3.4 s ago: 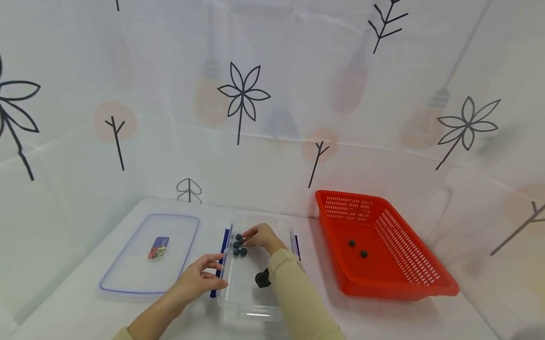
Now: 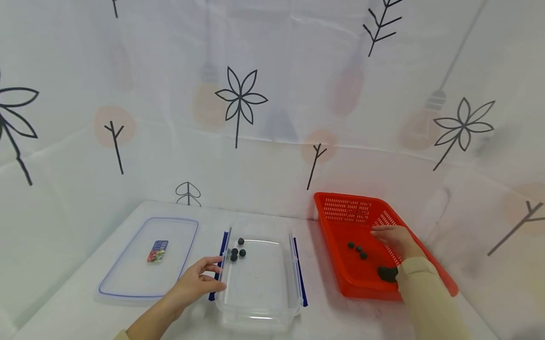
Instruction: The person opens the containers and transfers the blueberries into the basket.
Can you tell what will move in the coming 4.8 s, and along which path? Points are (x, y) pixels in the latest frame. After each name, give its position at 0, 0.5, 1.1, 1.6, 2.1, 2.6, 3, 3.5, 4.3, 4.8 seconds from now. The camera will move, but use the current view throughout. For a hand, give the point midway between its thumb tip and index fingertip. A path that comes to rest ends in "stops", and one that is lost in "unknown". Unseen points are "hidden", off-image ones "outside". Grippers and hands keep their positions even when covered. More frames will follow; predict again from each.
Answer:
blueberry: (241, 241) (241, 241) (241, 241) (241, 241) (241, 241) (241, 241) (241, 241) (237, 247) (234, 239) (261, 207)
right hand: (382, 232) (349, 214) (314, 212) (274, 219) (254, 225) (250, 234) (250, 243) (246, 248) (243, 238) (269, 207)

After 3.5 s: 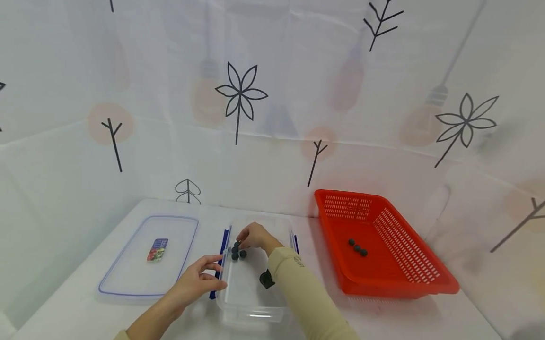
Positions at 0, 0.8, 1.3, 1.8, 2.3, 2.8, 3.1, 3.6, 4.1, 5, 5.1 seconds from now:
blueberry: (238, 245) (235, 236) (261, 204) (316, 194) (361, 212) (376, 228) (383, 243) stops
right hand: (246, 246) (244, 236) (269, 204) (323, 195) (367, 212) (381, 230) (383, 235) (362, 216) (322, 215) (258, 236) (253, 239)

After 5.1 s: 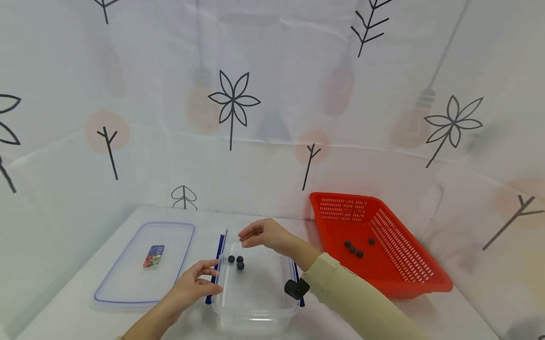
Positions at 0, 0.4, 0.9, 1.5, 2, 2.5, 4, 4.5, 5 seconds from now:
blueberry: (240, 265) (240, 265) (240, 265) (241, 268) (235, 256) (274, 214) (353, 223) stops
right hand: (248, 242) (243, 252) (251, 263) (250, 270) (244, 257) (282, 217) (385, 227) (366, 217) (331, 220)

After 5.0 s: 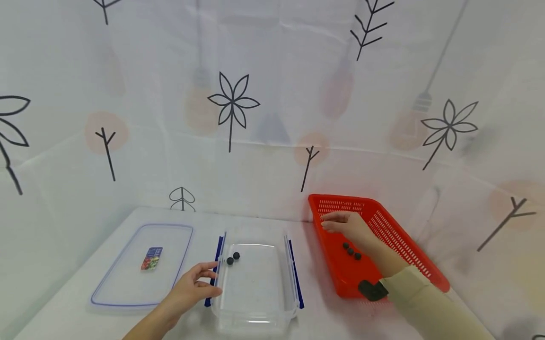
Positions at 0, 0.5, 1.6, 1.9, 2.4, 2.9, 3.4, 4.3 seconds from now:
blueberry: (236, 255) (236, 255) (236, 255) (236, 255) (235, 258) (233, 246) (264, 213) (351, 220)
right hand: (330, 222) (298, 222) (240, 240) (242, 245) (243, 261) (241, 248) (270, 215) (358, 221)

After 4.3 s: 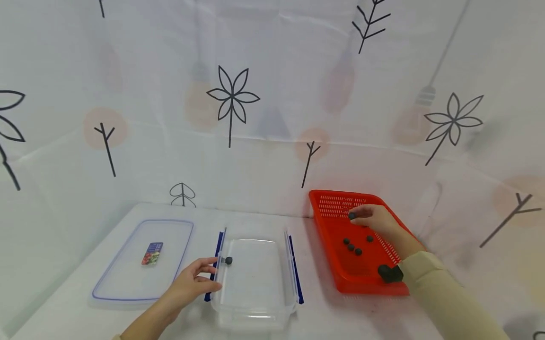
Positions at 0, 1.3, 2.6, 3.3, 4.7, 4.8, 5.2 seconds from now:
blueberry: (352, 216) (358, 237) stops
blueberry: (228, 260) (228, 260) (228, 260) (228, 260) (263, 216) (278, 211) (329, 209)
right hand: (359, 217) (362, 211) (261, 231) (238, 252) (272, 219) (285, 214) (337, 212)

